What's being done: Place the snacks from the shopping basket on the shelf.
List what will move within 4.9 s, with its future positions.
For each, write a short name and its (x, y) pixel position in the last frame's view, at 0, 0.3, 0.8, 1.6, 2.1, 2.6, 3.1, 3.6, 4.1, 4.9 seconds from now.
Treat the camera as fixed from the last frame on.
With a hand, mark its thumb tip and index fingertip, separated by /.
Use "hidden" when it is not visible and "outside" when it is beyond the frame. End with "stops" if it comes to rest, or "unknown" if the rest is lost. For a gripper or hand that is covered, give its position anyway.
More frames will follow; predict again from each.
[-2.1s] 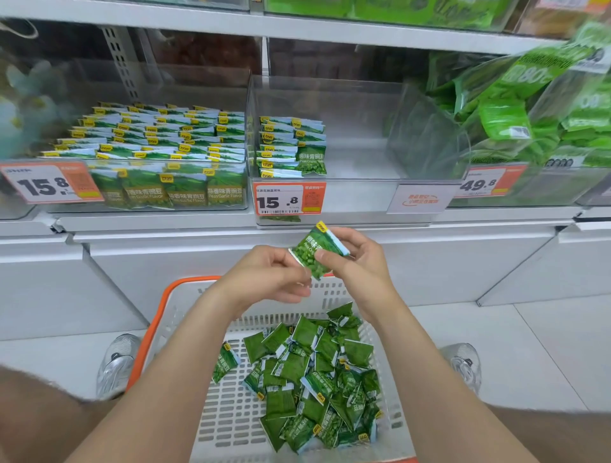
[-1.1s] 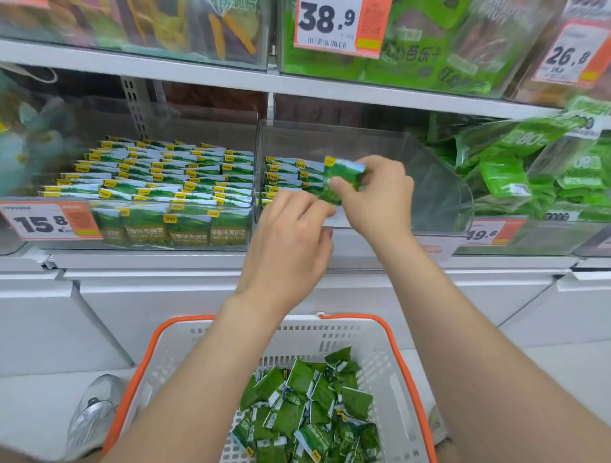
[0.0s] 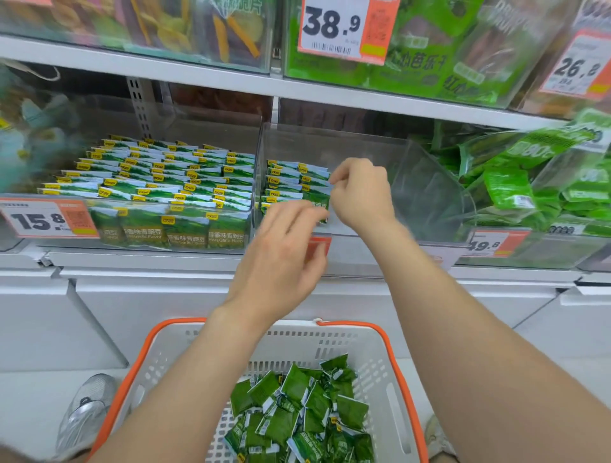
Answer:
green pea snack packet: (213, 436) (213, 436) (220, 424) (226, 415) (294, 350) (341, 273) (323, 205) (316, 214) (314, 203) (316, 200)
left hand: (317, 243)/(321, 219) (279, 287)/(279, 286) (209, 394)/(212, 384) (224, 430)/(225, 407) (293, 360)/(289, 321) (281, 276)/(295, 260) (286, 264)/(304, 237) (288, 246)/(304, 234) (287, 250)/(303, 235) (281, 272)/(292, 253)
right hand: (350, 187)/(332, 183) (317, 241)/(310, 245) (263, 375)/(263, 378) (272, 379)/(266, 385) (303, 346)/(306, 351) (339, 267)/(338, 254) (333, 202)/(338, 187) (304, 219)/(317, 206) (306, 208)/(330, 188) (346, 199)/(337, 200)

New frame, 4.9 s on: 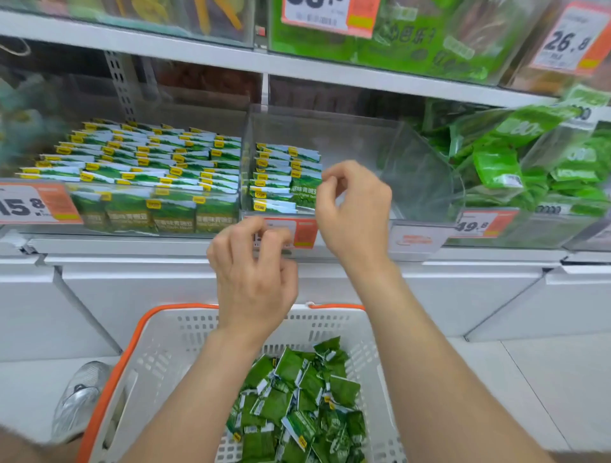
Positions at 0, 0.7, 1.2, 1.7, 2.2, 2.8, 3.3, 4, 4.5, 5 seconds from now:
green pea snack packet: (300, 429) (303, 436) (311, 398) (313, 318) (323, 192) (308, 196) stops
left hand: (270, 254)/(281, 235) (269, 455)/(313, 428) (307, 396)/(300, 406) (289, 305)/(293, 317) (293, 204)/(295, 200) (315, 232)/(290, 234) (308, 228)/(289, 226) (301, 381)/(290, 387) (278, 448)/(304, 432) (303, 353)/(300, 356)
right hand: (335, 180)/(326, 181) (331, 386)/(324, 390) (337, 387)/(327, 384) (320, 337)/(309, 319) (318, 195)/(309, 201) (301, 200)/(317, 197) (325, 190)/(314, 193) (328, 348)/(330, 353) (337, 388)/(332, 389) (337, 350)/(318, 341)

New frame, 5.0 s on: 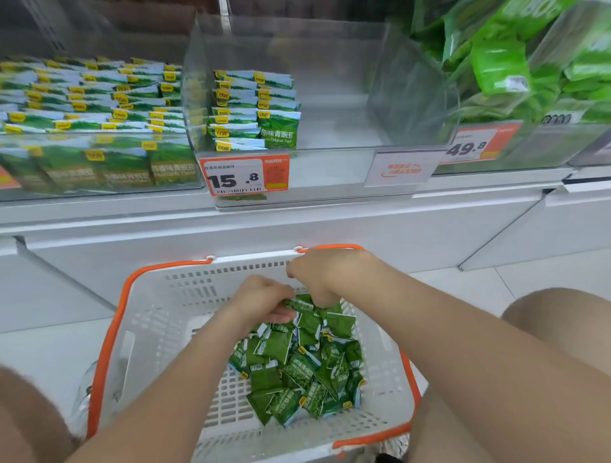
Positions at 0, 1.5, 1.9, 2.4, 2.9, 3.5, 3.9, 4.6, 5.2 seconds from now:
green pea snack packet: (296, 305) (277, 125) (273, 133) stops
green pea snack packet: (255, 316) (255, 316) (255, 316) (255, 316) (256, 314) (257, 312) (264, 307) (292, 218) (293, 104)
left hand: (293, 296)/(290, 299) (244, 184)/(248, 156) (251, 171)/(249, 168) (250, 172)/(251, 134) (284, 287)/(276, 292) (254, 344)/(278, 322) (261, 318)/(264, 309) (308, 229)/(278, 215) (256, 182)/(253, 143)
right hand: (323, 291)/(305, 283) (295, 121)/(288, 103) (286, 117)/(291, 96) (302, 113)/(291, 115) (292, 281)/(288, 277) (291, 278)/(289, 283) (289, 262)/(281, 265) (311, 219)/(311, 218) (313, 105)/(299, 93)

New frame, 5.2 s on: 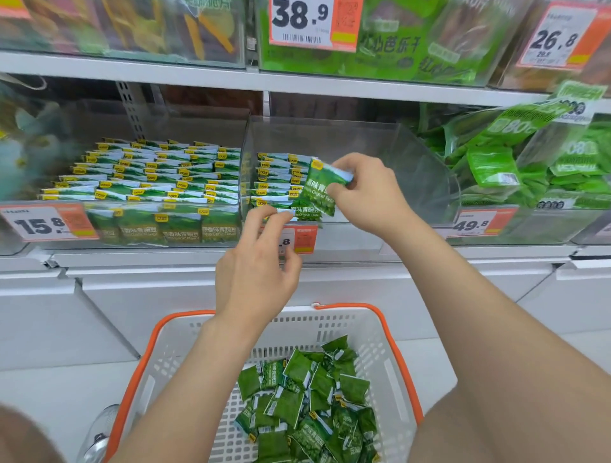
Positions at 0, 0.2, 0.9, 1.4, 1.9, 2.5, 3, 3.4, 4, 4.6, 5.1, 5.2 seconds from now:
green pea snack packet: (323, 187) (315, 204) (307, 207) (307, 207) (307, 207) (307, 207) (307, 207) (307, 207) hidden hidden hidden hidden
green pea snack packet: (249, 382) (249, 382) (249, 382) (249, 382) (252, 379) (254, 391) (275, 366) (306, 310) (327, 188) (305, 211) stops
left hand: (290, 247)/(290, 217) (282, 245)/(285, 224) (282, 238)/(284, 217) (275, 323)/(270, 322) (238, 398)/(247, 373) (250, 403)/(248, 382) (278, 362)/(275, 362) (302, 289)/(305, 306) (275, 227)/(285, 222) (284, 245)/(288, 218) (283, 244)/(289, 215) (276, 245)/(284, 222)
right hand: (339, 189)/(328, 179) (335, 200)/(321, 188) (328, 187)/(313, 192) (294, 317)/(296, 321) (294, 333)/(290, 337) (292, 339)/(289, 343) (320, 327)/(296, 322) (315, 298)/(305, 287) (337, 187)/(333, 186) (319, 210)/(319, 205) (329, 203)/(318, 209) (327, 199)/(308, 199)

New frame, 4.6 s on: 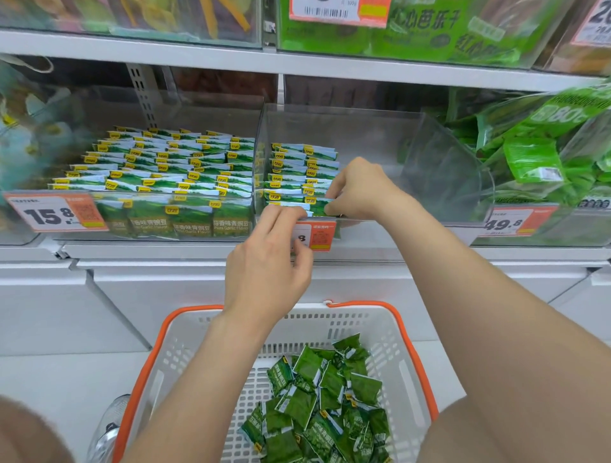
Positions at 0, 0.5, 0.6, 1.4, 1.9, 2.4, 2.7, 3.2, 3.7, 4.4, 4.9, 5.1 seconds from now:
green pea snack packet: hidden hidden hidden hidden (284, 418) (324, 340) (329, 301) (354, 204) (332, 220) (328, 220) stops
left hand: (299, 242)/(304, 214) (298, 241)/(305, 210) (291, 242)/(300, 218) (277, 425)/(277, 403) (293, 430)/(276, 397) (332, 340)/(332, 336) (331, 316)/(331, 293) (320, 244)/(312, 235) (296, 248)/(304, 215) (287, 258)/(297, 245) (290, 386)/(302, 371) (291, 385)/(305, 363)
right hand: (336, 205)/(336, 199) (348, 197)/(335, 204) (347, 194)/(326, 193) (318, 368)/(308, 367) (319, 355)/(311, 355) (339, 335)/(315, 311) (351, 292)/(339, 291) (367, 191)/(355, 188) (348, 207)/(338, 203) (329, 231)/(325, 239) (337, 356)/(336, 365) (333, 346)/(330, 352)

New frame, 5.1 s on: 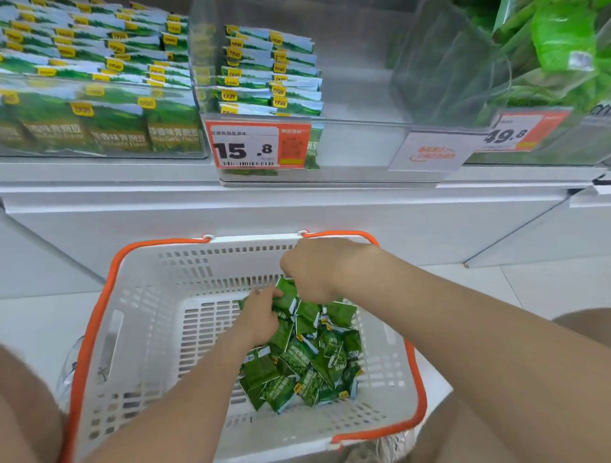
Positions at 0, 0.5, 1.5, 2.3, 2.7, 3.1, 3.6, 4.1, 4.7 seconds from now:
green pea snack packet: (271, 304) (287, 291) (342, 97) (315, 145) (312, 152) stops
left hand: (267, 315)/(281, 293) (289, 282)/(290, 283) (260, 137)/(280, 101) (266, 143)/(270, 121) (267, 151)/(274, 116) (320, 276)/(316, 280) (289, 338)/(317, 314) (295, 333)/(319, 311) (301, 343)/(317, 318)
right hand: (309, 275)/(305, 281) (316, 256)/(299, 251) (342, 89)/(346, 82) (319, 100)/(321, 126) (341, 98)/(335, 125) (359, 280)/(365, 292) (355, 299)/(352, 301) (354, 285)/(347, 287) (363, 281)/(354, 285)

